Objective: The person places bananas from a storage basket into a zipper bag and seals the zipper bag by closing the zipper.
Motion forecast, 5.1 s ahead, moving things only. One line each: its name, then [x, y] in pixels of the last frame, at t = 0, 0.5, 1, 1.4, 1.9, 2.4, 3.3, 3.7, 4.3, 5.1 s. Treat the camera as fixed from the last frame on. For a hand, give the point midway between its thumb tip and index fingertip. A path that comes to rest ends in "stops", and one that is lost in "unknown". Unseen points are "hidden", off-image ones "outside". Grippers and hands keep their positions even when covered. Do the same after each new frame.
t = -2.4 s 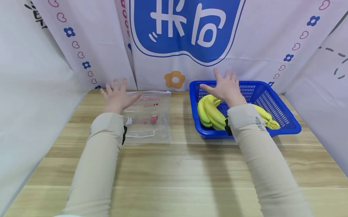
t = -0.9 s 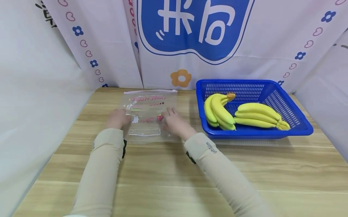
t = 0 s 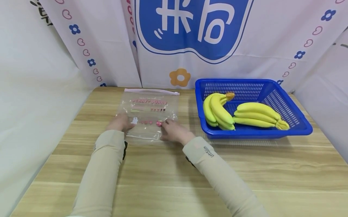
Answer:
clear zipper bag: [148, 116] [150, 117] [151, 122] stops
left hand: [127, 126] [128, 120] [129, 119] [124, 119] [126, 122] [126, 121] [126, 118] stops

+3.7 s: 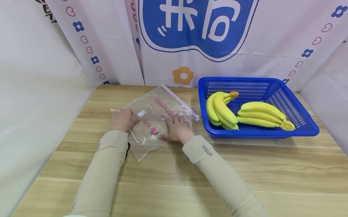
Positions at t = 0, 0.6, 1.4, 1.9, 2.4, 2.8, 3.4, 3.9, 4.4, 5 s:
left hand: [132, 117] [132, 116] [130, 116] [135, 122] [136, 120] [134, 119] [134, 117] [134, 116] [137, 114] [144, 115]

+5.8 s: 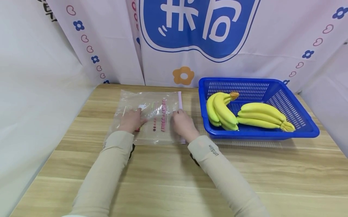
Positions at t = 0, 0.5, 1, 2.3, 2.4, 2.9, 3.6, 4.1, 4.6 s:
clear zipper bag: [147, 117] [147, 117] [147, 116] [149, 104] [149, 102] [155, 97] [160, 92] [163, 89] [166, 92]
left hand: [139, 114] [137, 115] [138, 116] [148, 88] [151, 83] [154, 78] [146, 75] [141, 77] [139, 75]
right hand: [169, 118] [180, 120] [176, 120] [168, 96] [166, 93] [166, 86] [173, 82] [182, 80] [184, 78]

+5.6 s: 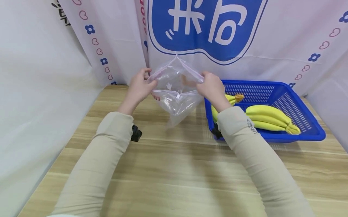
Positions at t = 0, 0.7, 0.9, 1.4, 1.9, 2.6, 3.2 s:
right hand: [195, 82] [194, 73] [191, 73] [194, 80] [193, 87] [185, 87] [200, 80]

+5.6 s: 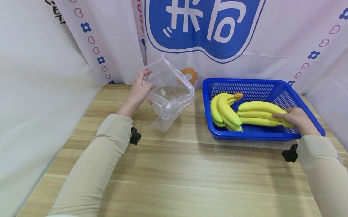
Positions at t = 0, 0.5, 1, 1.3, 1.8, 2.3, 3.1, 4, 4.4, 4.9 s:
clear zipper bag: [167, 93] [168, 93] [167, 93] [168, 93] [169, 93] [170, 93] [171, 96] [174, 99] stops
yellow banana bunch: hidden [262, 114] [262, 111] [268, 102] [265, 78] [231, 66] [199, 65] [187, 74] [182, 85] [181, 93]
left hand: [147, 79] [147, 78] [145, 78] [146, 78] [147, 78] [148, 78] [149, 78] [153, 77] [156, 76] [157, 76]

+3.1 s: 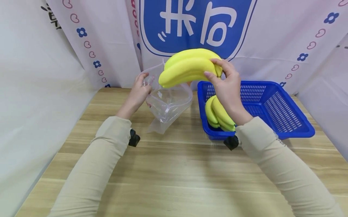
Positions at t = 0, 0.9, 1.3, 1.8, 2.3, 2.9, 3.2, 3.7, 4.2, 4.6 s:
clear zipper bag: [167, 98] [169, 101] [170, 100] [170, 101] stops
yellow banana bunch: [191, 68] [180, 77] [177, 87] [176, 95] [174, 99] [169, 108] stops
left hand: [145, 81] [149, 80] [151, 79] [152, 79] [152, 79] [152, 83] [152, 83] [151, 83] stops
right hand: [202, 66] [182, 77] [178, 81] [177, 83] [177, 85] [176, 85] [188, 83] [217, 90] [214, 101] [212, 104]

